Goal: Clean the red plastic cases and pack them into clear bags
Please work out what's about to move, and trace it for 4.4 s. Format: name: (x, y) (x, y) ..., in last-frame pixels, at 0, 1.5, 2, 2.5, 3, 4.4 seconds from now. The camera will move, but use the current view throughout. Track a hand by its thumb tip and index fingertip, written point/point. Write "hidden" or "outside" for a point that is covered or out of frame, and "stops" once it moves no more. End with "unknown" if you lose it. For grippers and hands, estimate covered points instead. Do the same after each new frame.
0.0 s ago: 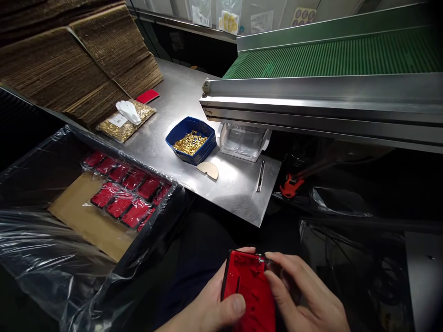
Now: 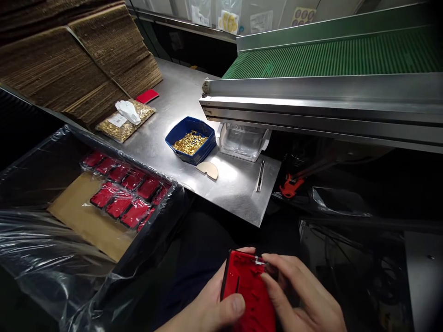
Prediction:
red plastic case with black rim: (248, 291) (240, 285) (207, 266) (228, 235) (218, 242) (188, 305)
small metal clippers: (262, 262) (253, 205) (235, 191) (237, 194) stops
half-round wooden scraper: (208, 170) (208, 170) (208, 170) (208, 170) (208, 170) (198, 318)
left hand: (241, 301)/(256, 252) (222, 277)/(245, 253) (193, 236)/(228, 242) (199, 229)/(222, 231) (171, 224)/(206, 220) (186, 257)/(204, 269)
right hand: (270, 276)/(265, 262) (249, 205)/(248, 200) (232, 193)/(234, 185) (237, 245)/(228, 238) (238, 226)/(226, 230) (212, 324)/(214, 324)

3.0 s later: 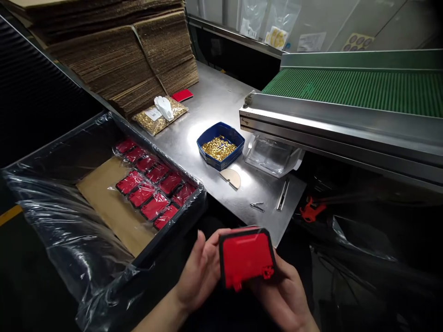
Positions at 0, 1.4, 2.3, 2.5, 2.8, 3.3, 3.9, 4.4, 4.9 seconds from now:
red plastic case with black rim: (247, 257) (206, 316) (210, 320) (210, 323) (208, 326) (205, 329) (207, 325) (209, 317) (209, 323)
half-round wooden scraper: (231, 178) (213, 331) outside (228, 325) outside outside outside (219, 320) outside
left hand: (205, 229)/(237, 232) (206, 263)/(223, 279) (211, 265)/(230, 278) (212, 267)/(230, 281) (210, 268)/(228, 283) (206, 271)/(223, 281) (208, 270)/(225, 283) (210, 266)/(226, 280) (210, 268)/(227, 279)
right hand: (271, 246)/(256, 246) outside outside outside outside outside outside outside outside

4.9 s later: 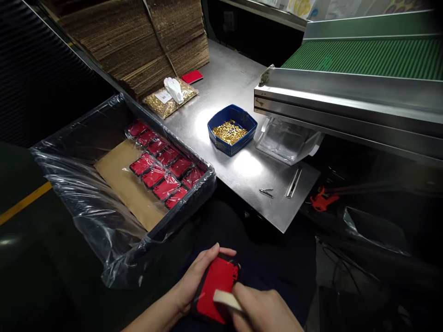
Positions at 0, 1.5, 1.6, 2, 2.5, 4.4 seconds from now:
red plastic case with black rim: (217, 289) hidden hidden (213, 252) (219, 257) (226, 239)
half-round wooden scraper: (227, 300) (240, 156) stops
orange air blow gun: (323, 199) (323, 199) (318, 195) (308, 197) (265, 289) (312, 194)
right hand: (240, 305)/(239, 308) (327, 196)/(318, 187) (338, 205)/(331, 193) (321, 203)/(314, 190) (286, 294)/(277, 283) (321, 204)/(322, 187)

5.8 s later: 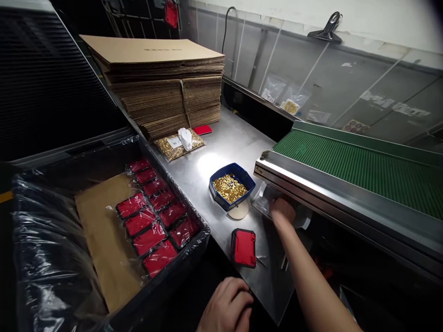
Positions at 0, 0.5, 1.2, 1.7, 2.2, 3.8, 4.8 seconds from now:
red plastic case with black rim: (244, 247) (244, 247) (244, 247) (244, 247) (244, 247) hidden outside
clear plastic bag: (268, 200) (269, 203) outside outside outside outside outside

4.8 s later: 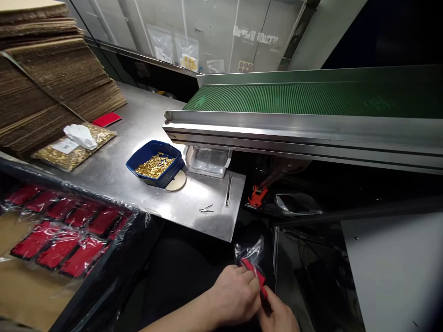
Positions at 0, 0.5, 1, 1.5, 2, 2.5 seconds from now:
red plastic case with black rim: (255, 279) (266, 279) (262, 283) (265, 266) (254, 281) (239, 277)
clear plastic bag: (250, 255) (267, 265) (253, 254) (262, 252) (244, 256) (234, 265)
left hand: (258, 295)/(255, 295) (252, 254)/(256, 260) (258, 266)/(256, 279) (258, 280)/(260, 288) (253, 270)/(251, 279) (233, 269)/(230, 278)
right hand: (255, 294)/(257, 288) (266, 282)/(265, 291) (256, 287)/(255, 282) (265, 276)/(263, 279) (249, 288)/(241, 293) (245, 272)/(250, 291)

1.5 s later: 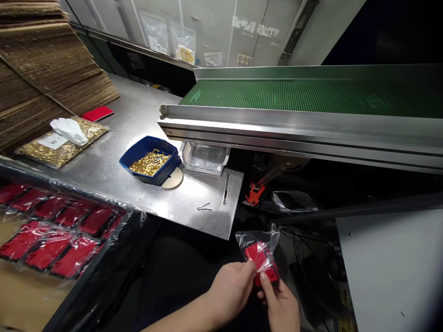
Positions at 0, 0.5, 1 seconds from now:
red plastic case with black rim: (262, 263) (250, 278) (235, 275)
clear plastic bag: (258, 249) (241, 253) (231, 263)
left hand: (255, 277)/(256, 285) (249, 268)/(248, 277) (229, 268)/(227, 277)
right hand: (261, 272)/(259, 276) (246, 285)/(237, 289) (242, 270)/(246, 288)

